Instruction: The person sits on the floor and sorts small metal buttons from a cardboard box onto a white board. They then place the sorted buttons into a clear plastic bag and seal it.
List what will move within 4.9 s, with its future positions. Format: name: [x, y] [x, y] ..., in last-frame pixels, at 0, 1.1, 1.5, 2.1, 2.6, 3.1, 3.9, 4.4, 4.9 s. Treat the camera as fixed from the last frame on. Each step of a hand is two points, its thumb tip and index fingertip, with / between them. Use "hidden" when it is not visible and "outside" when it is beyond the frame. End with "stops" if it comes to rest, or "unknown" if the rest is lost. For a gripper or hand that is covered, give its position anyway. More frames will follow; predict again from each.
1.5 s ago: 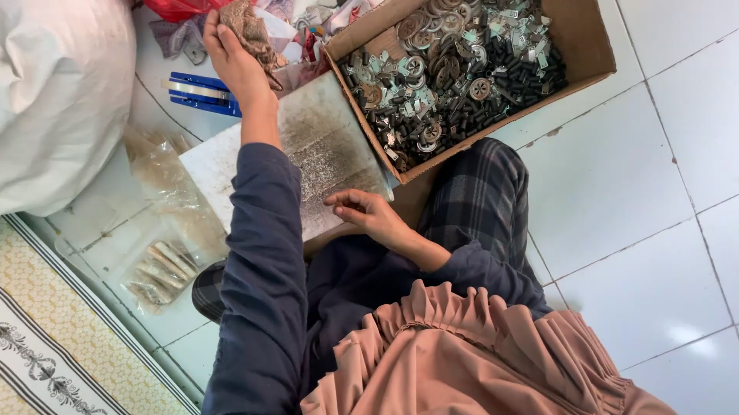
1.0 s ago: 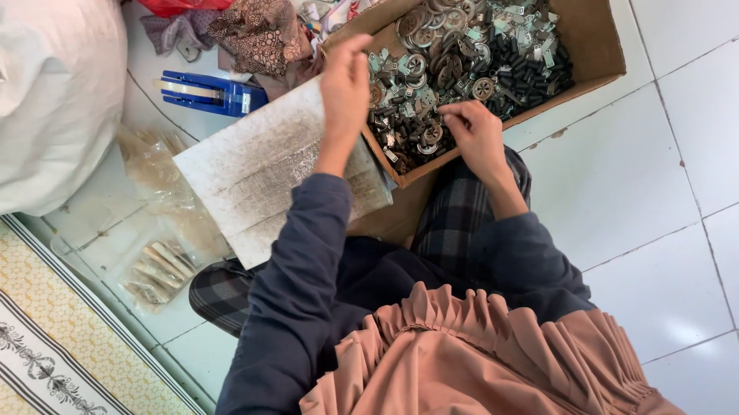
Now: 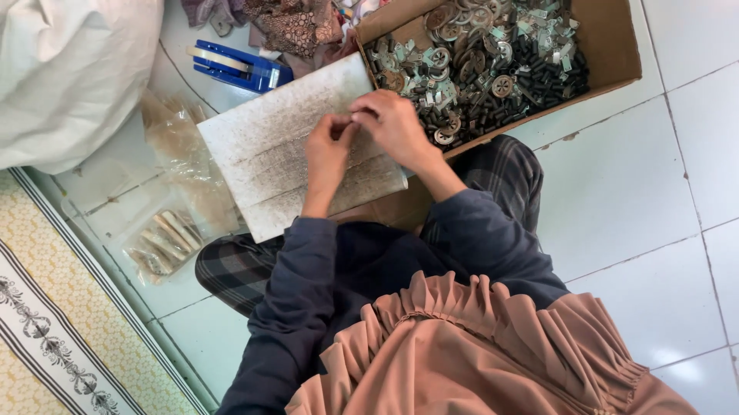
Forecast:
flat curved metal piece: [350, 118] [301, 141] stops
flat curved metal piece: hidden hidden [441, 97] [335, 146] [305, 139] [307, 138] stops
flat curved metal piece: hidden hidden hidden hidden hidden hidden hidden [433, 99] [417, 87]
left hand: [358, 122]/[351, 122] [420, 126]/[420, 110] [421, 98]/[420, 79] [305, 146]/[299, 132] [299, 154]/[286, 140] [351, 118]/[343, 104] [428, 121]/[427, 112] [420, 103]/[426, 88] [417, 89]/[421, 80]
right hand: [352, 116]/[351, 111] [454, 97]/[457, 95] [446, 94]/[451, 93] [337, 147]/[338, 144] [312, 159]/[315, 153] [388, 108]/[388, 101] [448, 94]/[450, 78] [442, 101]/[441, 90] [423, 108]/[423, 101]

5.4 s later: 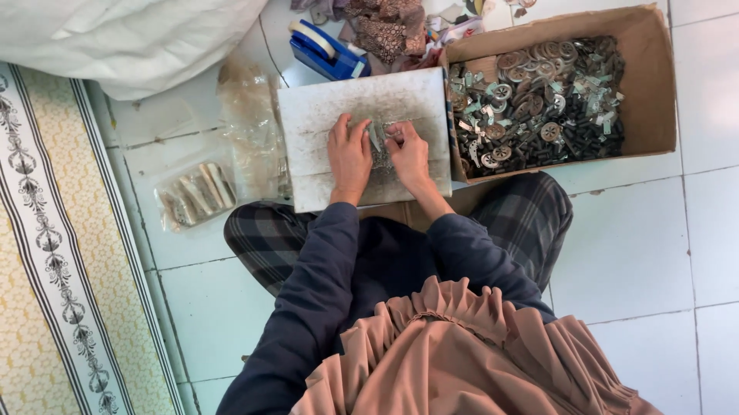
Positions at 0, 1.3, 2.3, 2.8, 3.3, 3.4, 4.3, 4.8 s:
flat curved metal piece: hidden [482, 135] [396, 122] [390, 131] stops
left hand: [366, 133]/[368, 122] [474, 143]/[472, 145] [389, 145]/[391, 132] [481, 136]/[483, 133] [466, 153]/[461, 155] [465, 153]/[460, 155] [469, 153]/[466, 152] [466, 152]/[462, 146]
right hand: [389, 140]/[390, 131] [486, 141]/[482, 140] [397, 121]/[400, 104] [504, 115]/[512, 102] [463, 116]/[482, 79] [476, 98]/[490, 75] [526, 106]/[527, 92] [485, 160]/[489, 121]

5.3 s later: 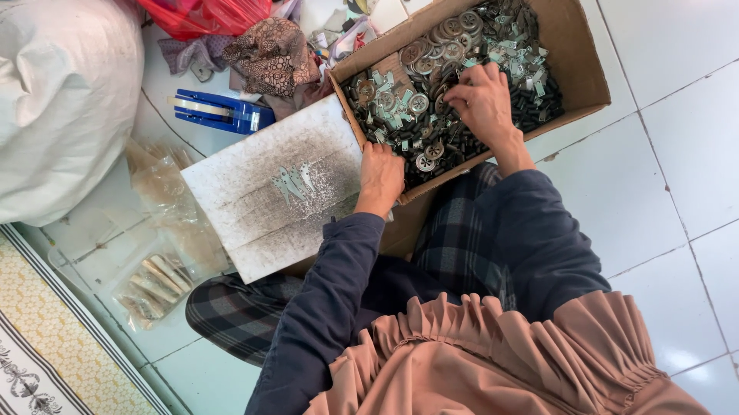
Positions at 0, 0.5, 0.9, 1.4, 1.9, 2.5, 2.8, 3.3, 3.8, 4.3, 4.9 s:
flat curved metal piece: hidden hidden hidden [413, 123] [332, 180] [320, 173] [320, 170] [316, 176] stops
flat curved metal piece: hidden hidden hidden hidden hidden hidden hidden hidden hidden [409, 158] [299, 219]
left hand: [398, 177]/[390, 174] [394, 168]/[391, 167] [395, 165]/[395, 162] [404, 165]/[404, 164] [308, 208]/[309, 195] [315, 198]/[309, 180] [317, 196]/[311, 179] [411, 151]/[411, 140] [414, 166]/[412, 153] [397, 164]/[398, 156] [297, 227]/[291, 217]
right hand: [446, 101]/[447, 95] [442, 101]/[440, 101] [427, 110]/[432, 108] [414, 141]/[418, 134] [335, 183]/[343, 180] [319, 181]/[331, 181] [318, 182]/[330, 178] [466, 123]/[462, 118] [447, 138]/[451, 139] [422, 162]/[415, 151] [306, 230]/[301, 212]

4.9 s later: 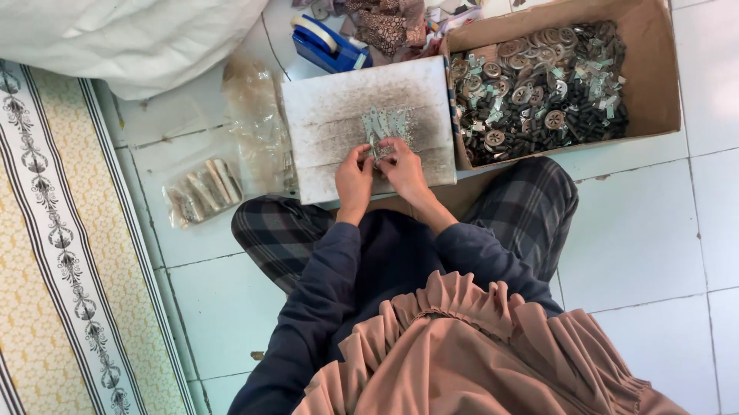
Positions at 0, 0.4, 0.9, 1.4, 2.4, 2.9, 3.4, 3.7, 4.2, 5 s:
flat curved metal piece: hidden hidden hidden hidden [515, 101] [390, 147] [403, 139] [391, 149] stops
left hand: [371, 158]/[369, 147] [370, 156]/[369, 148] [488, 118]/[497, 111] [514, 101]/[516, 100] [509, 103]/[511, 93] [367, 156]/[372, 147] [395, 140]/[402, 132] [541, 124]/[551, 122] [553, 135]/[557, 127] [514, 125]/[528, 114]
right hand: [379, 164]/[380, 146] [375, 163]/[381, 143] [512, 111]/[512, 101] [552, 85]/[559, 77] [507, 110]/[512, 105] [394, 154]/[392, 139] [407, 140]/[410, 122] [548, 105]/[553, 99] [575, 126]/[577, 130] [548, 113]/[542, 109]

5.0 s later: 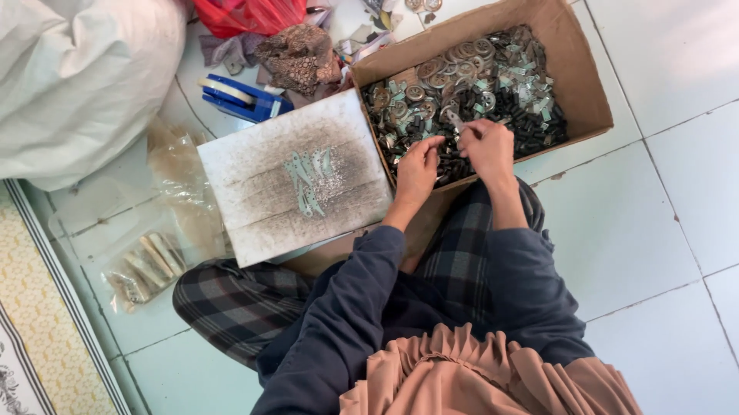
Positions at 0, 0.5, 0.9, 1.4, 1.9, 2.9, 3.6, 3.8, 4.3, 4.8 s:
flat curved metal piece: [456, 122] [332, 190] [317, 198] [322, 200] [326, 202] [326, 202] hidden hidden hidden hidden
flat curved metal piece: hidden hidden hidden hidden hidden hidden [384, 161] [344, 188] [344, 180] [332, 198]
left hand: [434, 151]/[445, 138] [288, 202]/[292, 190] [306, 205]/[307, 200] [365, 163]/[375, 155] [417, 139]/[417, 116] [426, 124]/[431, 112] [366, 184]/[374, 168] [327, 215]/[334, 201] [338, 202]/[343, 193] [419, 153]/[421, 153]
right hand: [465, 133]/[460, 129] [336, 196]/[333, 191] [322, 206]/[321, 200] [413, 149]/[410, 142] [462, 112]/[474, 99] [444, 126]/[447, 117] [389, 155]/[387, 149] [344, 187]/[341, 177] [344, 177]/[340, 169] [432, 113]/[436, 107]

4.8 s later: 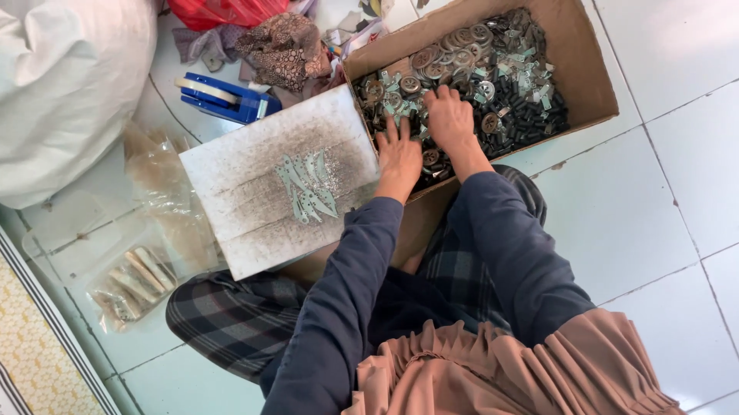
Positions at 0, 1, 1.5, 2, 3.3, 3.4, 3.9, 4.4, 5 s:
left hand: [415, 150]/[417, 149] [400, 155]/[409, 126] [404, 152]/[419, 129] [402, 113]/[409, 101] [387, 101]/[400, 91] [386, 100]/[399, 91] [387, 98]/[398, 90] [395, 156]/[385, 153] [396, 152]/[387, 154]
right hand: [426, 107]/[430, 100] [460, 95]/[459, 91] [432, 99]/[411, 80] [431, 104]/[434, 87] [395, 146]/[407, 128] [400, 145]/[408, 133] [420, 114]/[424, 105] [429, 118]/[427, 114] [429, 118]/[427, 116]

